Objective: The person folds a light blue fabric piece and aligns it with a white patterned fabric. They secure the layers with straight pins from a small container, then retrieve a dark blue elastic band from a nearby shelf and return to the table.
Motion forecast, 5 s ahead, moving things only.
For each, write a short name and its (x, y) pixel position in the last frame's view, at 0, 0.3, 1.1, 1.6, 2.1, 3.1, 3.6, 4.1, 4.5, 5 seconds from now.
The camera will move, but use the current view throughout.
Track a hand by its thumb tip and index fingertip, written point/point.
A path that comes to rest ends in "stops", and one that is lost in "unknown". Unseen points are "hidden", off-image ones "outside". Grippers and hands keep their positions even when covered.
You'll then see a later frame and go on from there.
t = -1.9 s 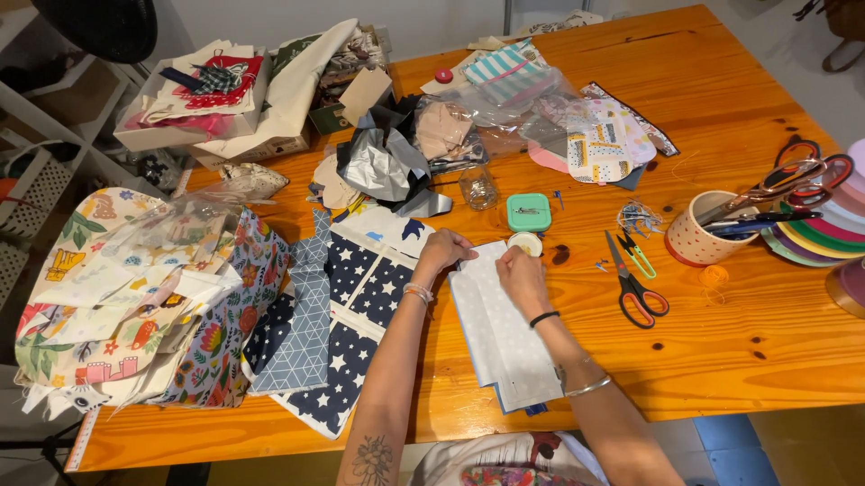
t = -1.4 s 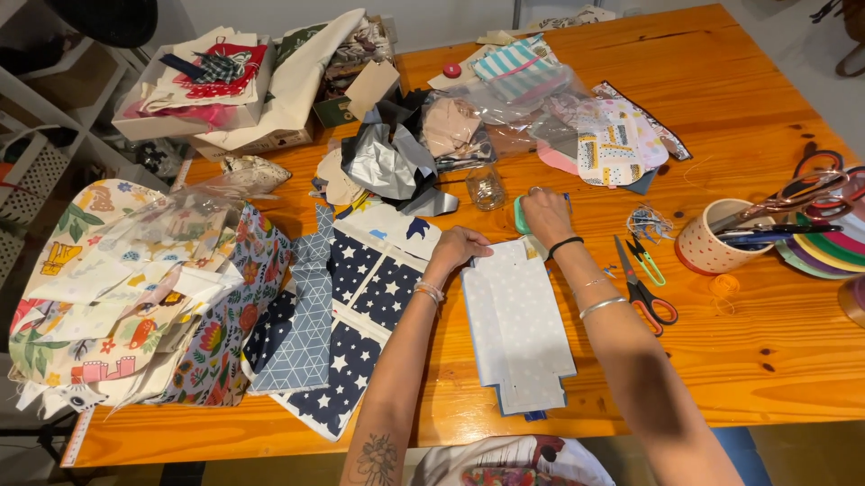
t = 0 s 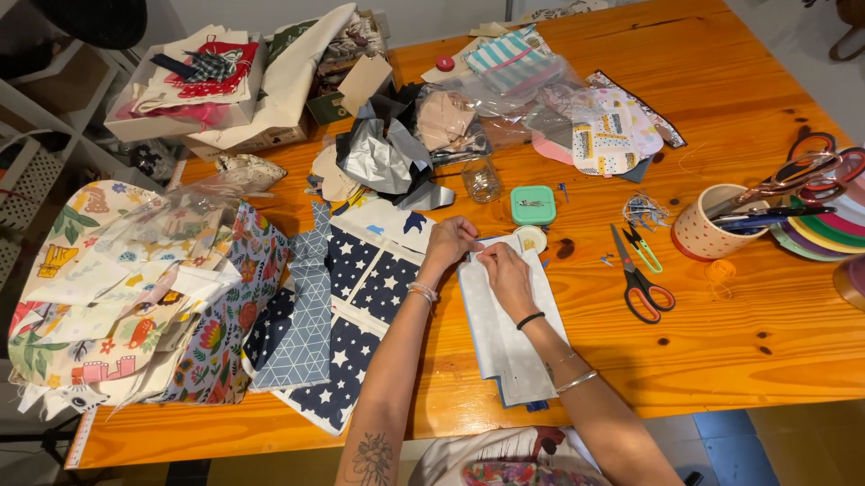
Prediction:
white patterned fabric layered with light blue fabric: (508, 327) (509, 327) (506, 326) (509, 327) (512, 303) (396, 272) (174, 312) outside outside outside
left hand: (481, 250)/(477, 237) (480, 248)/(472, 236) (477, 246)/(472, 239) (477, 249)/(474, 238) (476, 223)/(476, 204) (392, 324)/(391, 292) (202, 418)/(221, 451) outside outside outside
right hand: (479, 255)/(487, 256) (476, 259)/(485, 262) (480, 265)/(483, 268) (479, 260)/(487, 263) (502, 238)/(510, 227) (411, 205)/(419, 188) (142, 202)/(164, 190) outside outside outside

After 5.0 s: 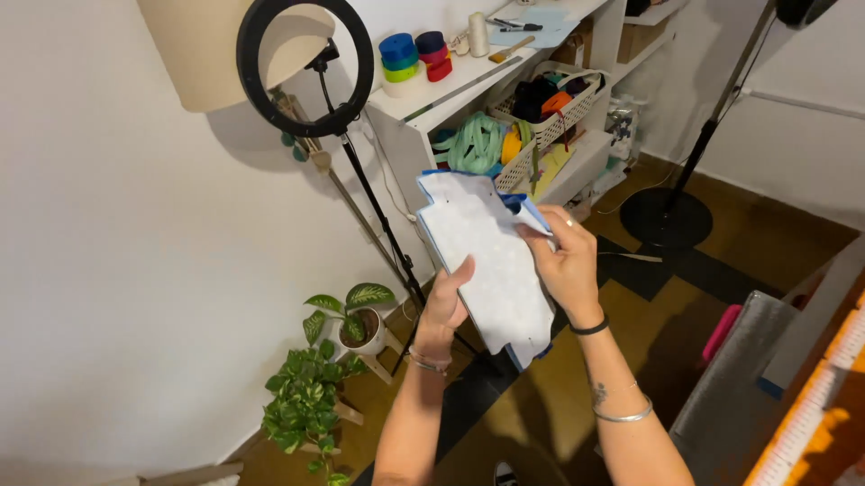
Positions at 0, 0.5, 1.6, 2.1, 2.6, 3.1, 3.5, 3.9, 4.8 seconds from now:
white patterned fabric layered with light blue fabric: (492, 266) (489, 179) (493, 61) (483, 49) (487, 47) (481, 46) (447, 89) (437, 177) outside
roll of dark blue elastic band: (430, 42) (430, 42) (430, 42) (425, 44) (423, 38) (425, 27) (416, 63) (407, 151) outside
left hand: (470, 251)/(483, 236) (456, 176)/(450, 173) (404, 7)/(391, 5) (432, 30)/(420, 15) (444, 20)/(416, 15) outside (426, 29)/(415, 29) (446, 118)/(406, 99) outside
right hand: (520, 226)/(518, 223) (515, 158)/(533, 170) (495, 37)/(500, 32) (482, 17)/(484, 22) (490, 18)/(490, 21) (485, 19)/(483, 18) (453, 68)/(449, 61) (433, 153)/(423, 147) outside

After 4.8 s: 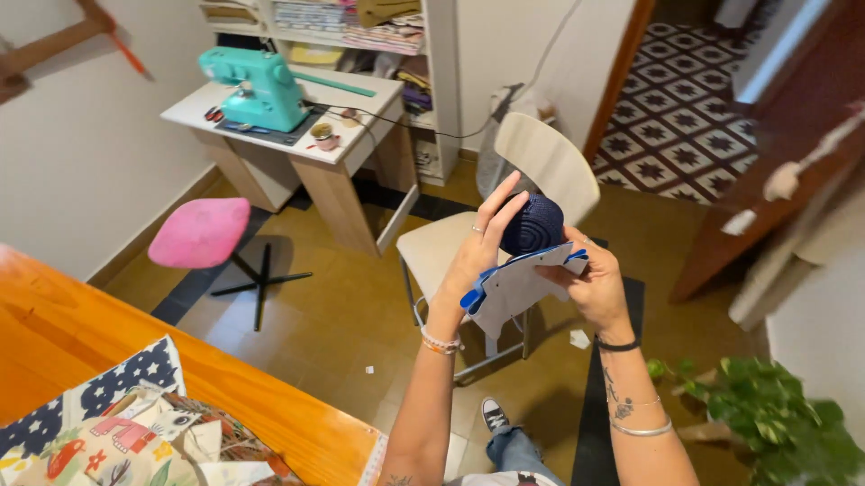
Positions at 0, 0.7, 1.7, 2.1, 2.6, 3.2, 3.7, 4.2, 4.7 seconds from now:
white patterned fabric layered with light blue fabric: (518, 283) (309, 175) outside outside outside stops
roll of dark blue elastic band: (532, 224) (288, 129) outside outside outside outside outside outside outside
left hand: (542, 258)/(529, 194) (266, 121)/(281, 112) outside outside outside outside outside outside outside
right hand: (535, 268)/(544, 260) (315, 156)/(315, 153) outside outside outside outside outside outside outside

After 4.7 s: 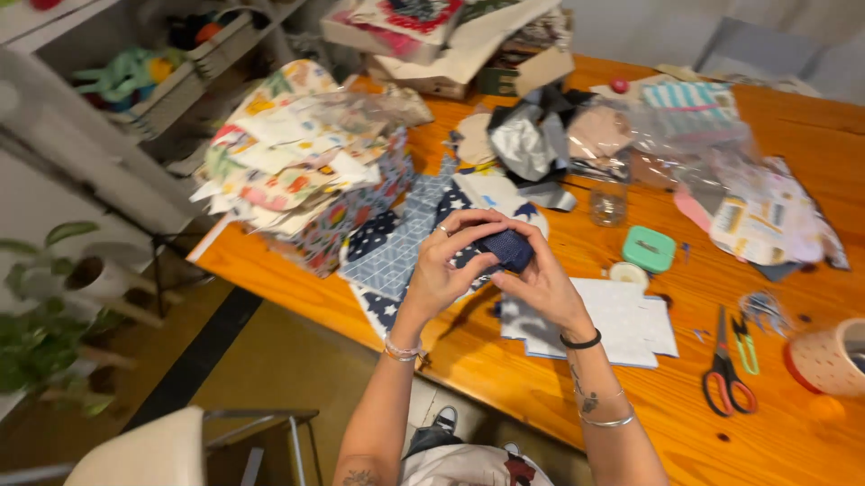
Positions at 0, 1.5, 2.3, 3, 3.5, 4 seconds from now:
roll of dark blue elastic band: (507, 247) outside outside outside outside hidden
left hand: (501, 254)/(505, 227) outside outside outside outside unknown
right hand: (489, 277)/(502, 222) outside outside outside unknown

